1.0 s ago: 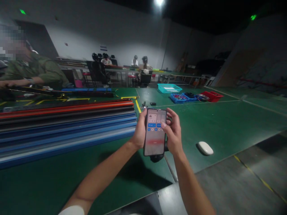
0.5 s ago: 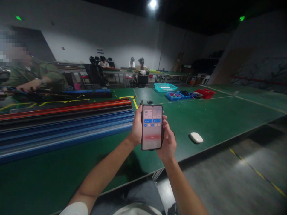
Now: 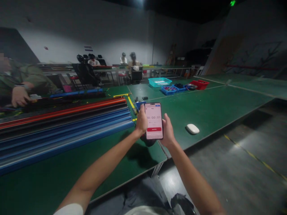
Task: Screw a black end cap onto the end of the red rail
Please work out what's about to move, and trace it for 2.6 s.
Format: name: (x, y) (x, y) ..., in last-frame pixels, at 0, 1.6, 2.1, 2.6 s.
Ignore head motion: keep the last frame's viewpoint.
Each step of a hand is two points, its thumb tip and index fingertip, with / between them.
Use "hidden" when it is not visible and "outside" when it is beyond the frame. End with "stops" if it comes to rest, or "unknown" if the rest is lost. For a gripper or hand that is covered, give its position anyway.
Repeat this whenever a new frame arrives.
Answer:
left hand: (142, 103)/(155, 108) (85, 144)/(86, 144) (82, 145)/(83, 144) (80, 147)/(83, 142)

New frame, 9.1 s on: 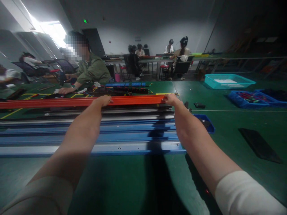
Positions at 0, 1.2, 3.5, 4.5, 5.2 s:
long red rail: (83, 102) (73, 102) (56, 129) (61, 140) (56, 157)
left hand: (114, 104)/(113, 101) (106, 103)/(105, 99) unknown
right hand: (163, 101)/(163, 98) (167, 100)/(168, 97) (167, 119)/(168, 121) (167, 131)/(169, 134) (167, 143)/(169, 147)

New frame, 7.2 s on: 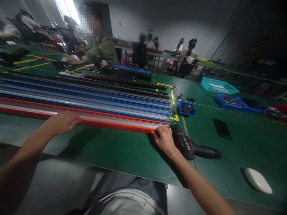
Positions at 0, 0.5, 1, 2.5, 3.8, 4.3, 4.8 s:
long red rail: (84, 118) (83, 117) (89, 119) (92, 117) (102, 119) stops
shorter black rail: (110, 85) (110, 85) (110, 85) (110, 85) (116, 87) (119, 83) (118, 84)
left hand: (78, 119)/(78, 117) (110, 118)/(106, 119) (120, 112)/(116, 115) (122, 120)/(113, 118) (117, 93)/(117, 91) stops
right hand: (154, 130)/(156, 134) (152, 131)/(155, 134) (151, 135)/(152, 135) (169, 130)/(167, 128) unknown

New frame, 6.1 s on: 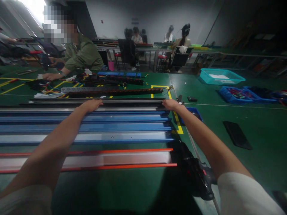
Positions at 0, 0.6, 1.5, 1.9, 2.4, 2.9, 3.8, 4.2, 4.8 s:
shorter black rail: (102, 102) (96, 103) (96, 103) (97, 105) (101, 103) (101, 99) (101, 97) stops
left hand: (103, 109)/(103, 105) (119, 119)/(119, 117) (112, 137)/(116, 124) (104, 106)/(106, 103) (102, 107)/(103, 105) (105, 106)/(105, 103) unknown

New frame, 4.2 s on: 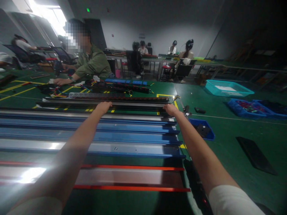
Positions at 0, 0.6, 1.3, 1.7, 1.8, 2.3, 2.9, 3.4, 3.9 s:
long black rail: (85, 115) (79, 116) (84, 114) (84, 114) (85, 114) (90, 109) stops
left hand: (112, 110)/(111, 106) (110, 114)/(110, 111) (110, 115)/(110, 111) unknown
right hand: (162, 111)/(162, 108) (163, 118)/(163, 114) (160, 115)/(163, 108) (160, 114)/(163, 106) (160, 114)/(163, 106) (160, 113)/(163, 105) (160, 111)/(163, 105) stops

